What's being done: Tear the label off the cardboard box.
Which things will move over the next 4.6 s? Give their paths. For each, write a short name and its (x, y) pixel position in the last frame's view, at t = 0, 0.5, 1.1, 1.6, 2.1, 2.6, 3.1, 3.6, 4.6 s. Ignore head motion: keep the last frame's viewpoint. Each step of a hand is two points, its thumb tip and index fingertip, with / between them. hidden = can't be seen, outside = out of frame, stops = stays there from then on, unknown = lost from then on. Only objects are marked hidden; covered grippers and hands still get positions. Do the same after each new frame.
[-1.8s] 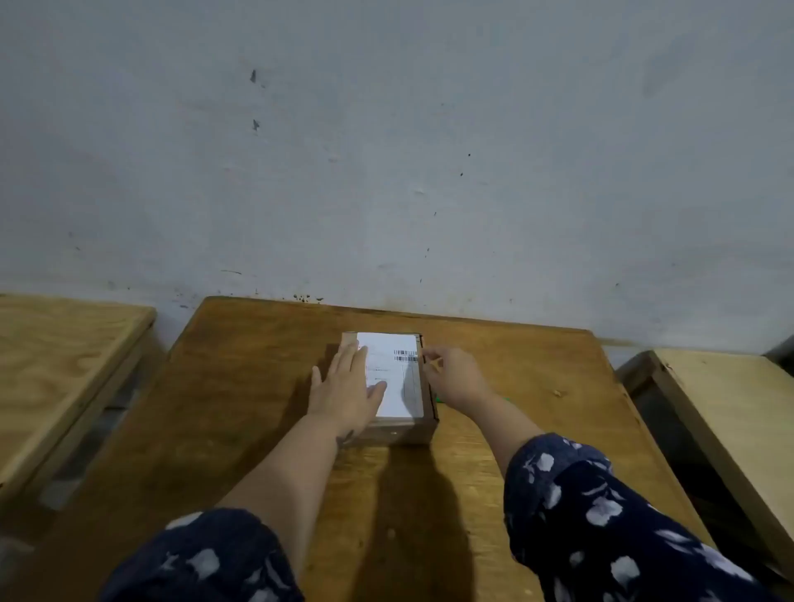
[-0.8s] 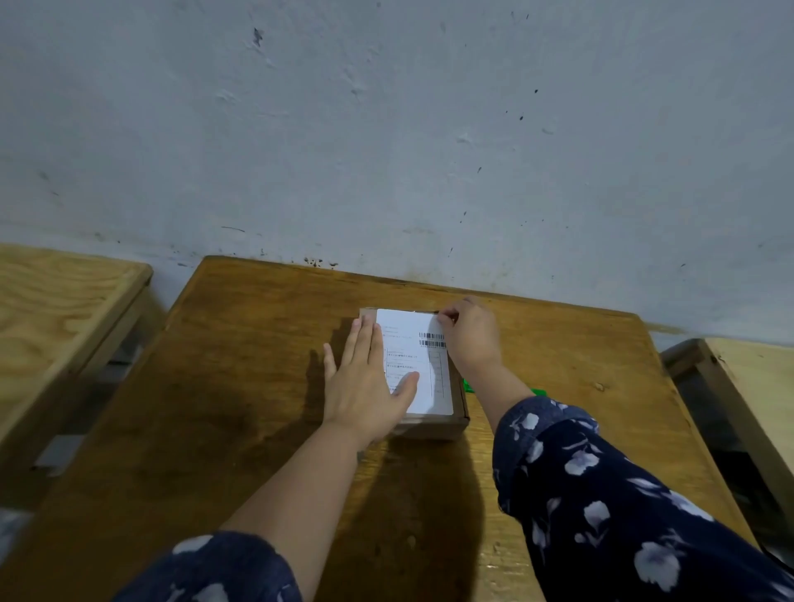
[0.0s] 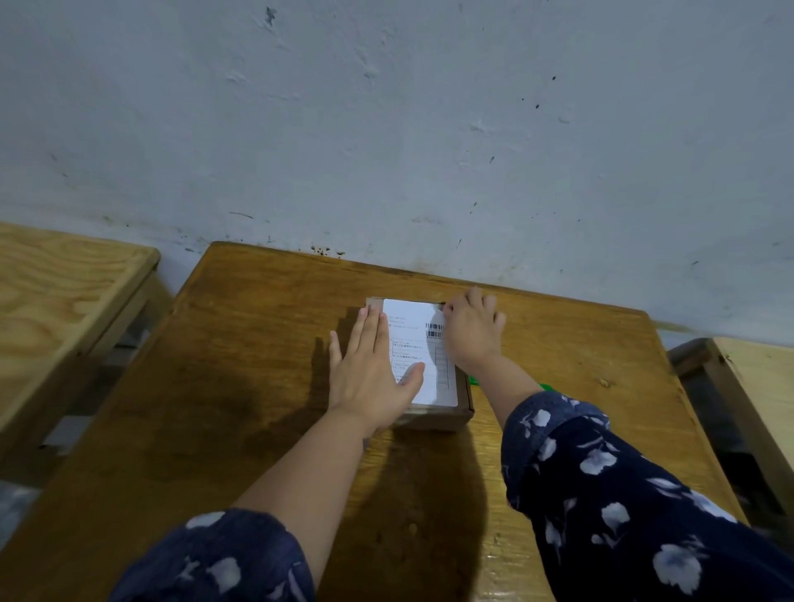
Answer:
white paper shipping label: (419, 351) (420, 355) (417, 355) (416, 358) (416, 359) (415, 363) (416, 363) (419, 356) (432, 365)
left hand: (419, 356)/(378, 307) (419, 356)/(378, 306) (387, 323)/(379, 288) (385, 325)/(377, 288) (384, 324)/(378, 288) (383, 324)/(377, 287) (382, 325)/(377, 286) (386, 323)/(379, 285) (420, 349)/(402, 298)
right hand: (453, 304)/(448, 306) (443, 323)/(432, 323) (418, 296)/(410, 302) (422, 309)/(415, 314) (403, 294)/(394, 285) (399, 295)/(395, 303) (425, 311)/(420, 313) (439, 308)/(425, 272) (465, 310)/(457, 310)

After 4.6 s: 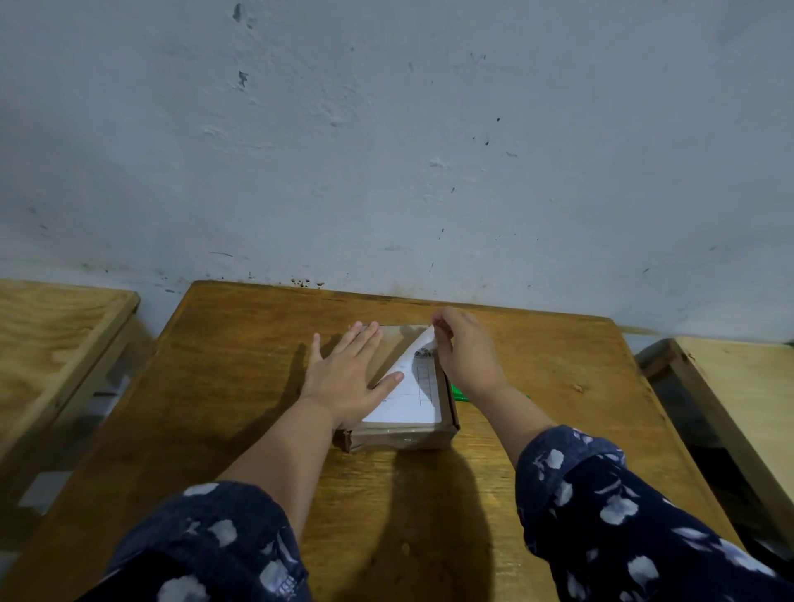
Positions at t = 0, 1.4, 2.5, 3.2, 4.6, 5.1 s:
white paper shipping label: (412, 384) (410, 390) (399, 406) (411, 406) (395, 409) (417, 399)
left hand: (400, 369)/(381, 322) (385, 375)/(372, 337) (356, 401)/(352, 361) (362, 404)/(356, 364) (343, 396)/(345, 360) (345, 398)/(344, 358)
right hand: (439, 329)/(432, 329) (406, 350)/(408, 344) (380, 376)/(375, 379) (395, 379)/(393, 380) (370, 385)/(367, 391) (420, 370)/(417, 377)

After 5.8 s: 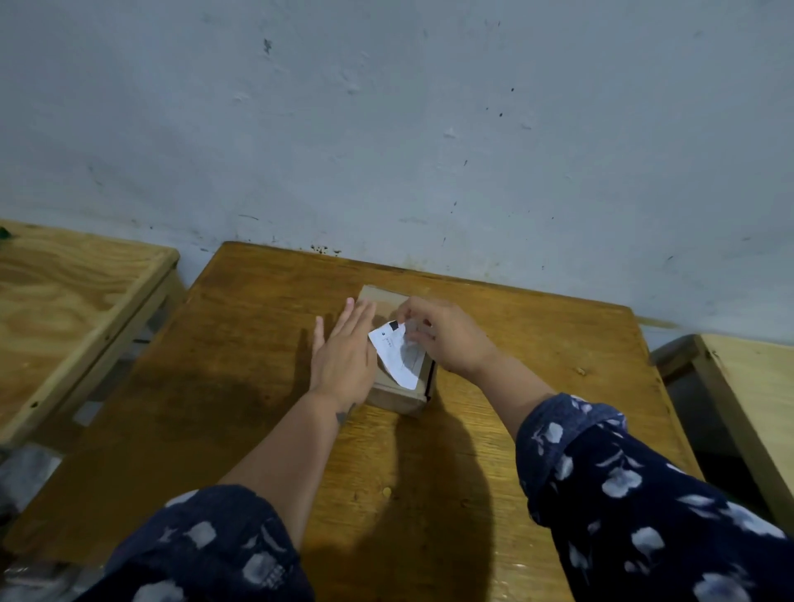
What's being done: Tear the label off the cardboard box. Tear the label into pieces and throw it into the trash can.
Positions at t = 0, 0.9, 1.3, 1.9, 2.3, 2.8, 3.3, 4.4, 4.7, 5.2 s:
white paper shipping label: (399, 351) (533, 345) (597, 426) outside outside outside outside outside outside outside
left hand: (368, 335)/(370, 294) (374, 338)/(371, 302) (570, 396)/(566, 376) outside outside outside outside outside outside outside
right hand: (411, 333)/(399, 321) (530, 306)/(519, 306) (611, 392)/(613, 384) outside outside outside outside outside outside outside

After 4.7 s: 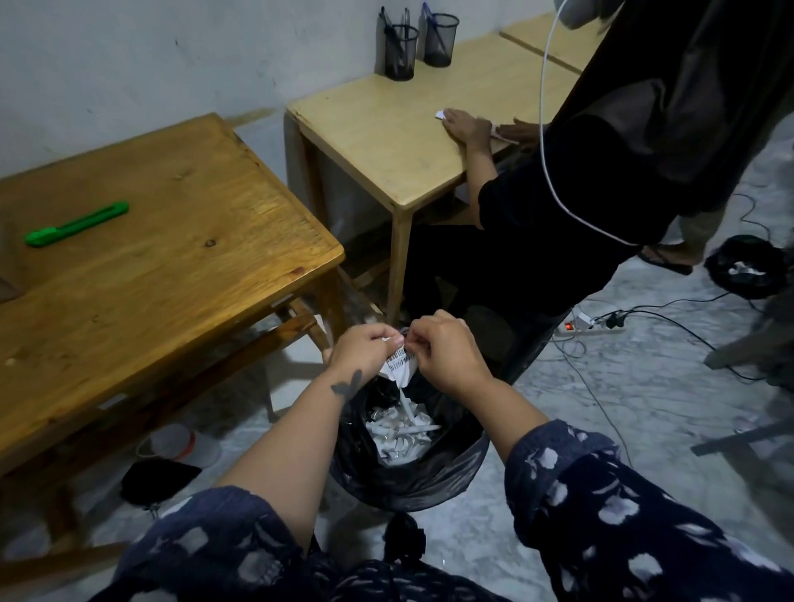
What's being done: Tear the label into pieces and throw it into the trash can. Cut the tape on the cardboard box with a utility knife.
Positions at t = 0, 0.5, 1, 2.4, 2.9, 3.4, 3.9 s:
white paper shipping label: (398, 364) (417, 363) hidden hidden hidden hidden hidden
green utility knife: (77, 225) (77, 225) (77, 225) (77, 225) (81, 222) outside outside
left hand: (406, 333)/(407, 343) (349, 334)/(351, 342) (413, 356)/(426, 350) outside outside stops
right hand: (412, 344)/(414, 351) (435, 346)/(438, 355) (447, 361)/(442, 336) (74, 242)/(85, 249) (57, 220)/(115, 229) outside outside

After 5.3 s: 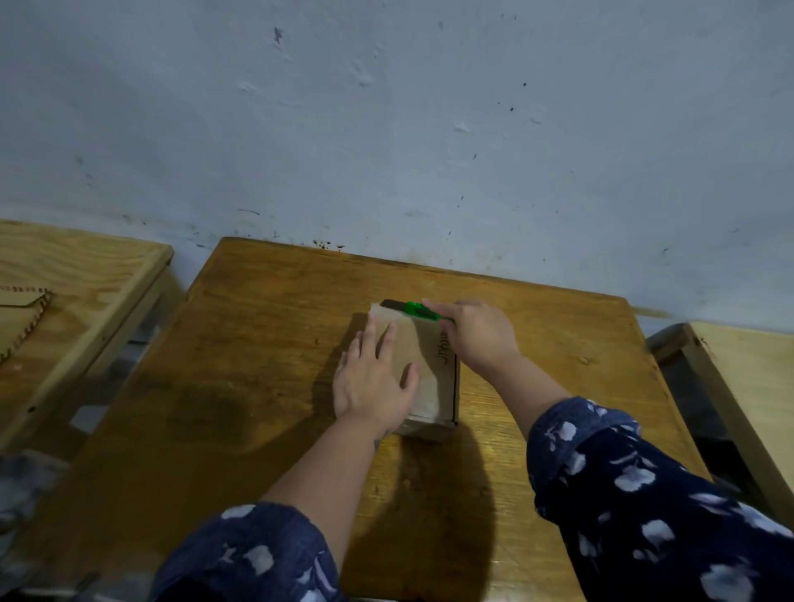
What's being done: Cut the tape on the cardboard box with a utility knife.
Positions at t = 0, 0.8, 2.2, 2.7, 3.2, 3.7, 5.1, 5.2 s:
green utility knife: (428, 312) (419, 306) (426, 310) (452, 315) (484, 321) (514, 328) (417, 406) (416, 405)
left hand: (416, 358)/(390, 318) (415, 360)/(390, 318) (415, 359)/(391, 319) (416, 360)/(390, 318) (416, 359)/(391, 319) (416, 359)/(391, 319) (382, 408)/(375, 339) (382, 408)/(375, 338)
right hand: (443, 313)/(424, 292) (440, 307)/(418, 283) (455, 312)/(427, 288) (477, 316)/(452, 290) (512, 323)/(485, 301) (530, 336)/(516, 309) (440, 413)/(418, 386) (440, 413)/(419, 386)

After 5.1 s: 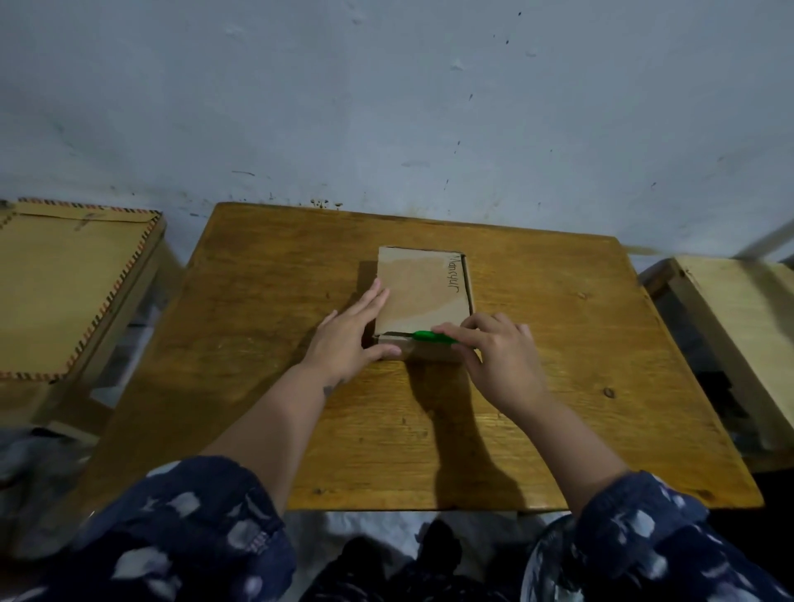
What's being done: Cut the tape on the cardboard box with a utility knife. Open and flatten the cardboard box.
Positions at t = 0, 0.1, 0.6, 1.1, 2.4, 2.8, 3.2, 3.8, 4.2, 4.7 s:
green utility knife: (438, 336) (437, 336) (435, 334) (432, 335) (492, 341) (523, 340) (567, 360) (544, 299) (536, 307) (536, 307)
left hand: (401, 347)/(388, 284) (402, 347)/(388, 283) (401, 346)/(387, 283) (401, 344)/(387, 282) (425, 344)/(421, 287) (427, 346)/(420, 287) (439, 317)/(424, 282) (437, 306)/(426, 276) stops
right hand: (459, 343)/(436, 320) (458, 343)/(436, 321) (459, 338)/(438, 318) (457, 339)/(435, 318) (518, 340)/(491, 326) (542, 342)/(520, 327) (569, 355)/(559, 334) (533, 307)/(547, 303) (469, 282)/(471, 268) (495, 311)/(497, 303)

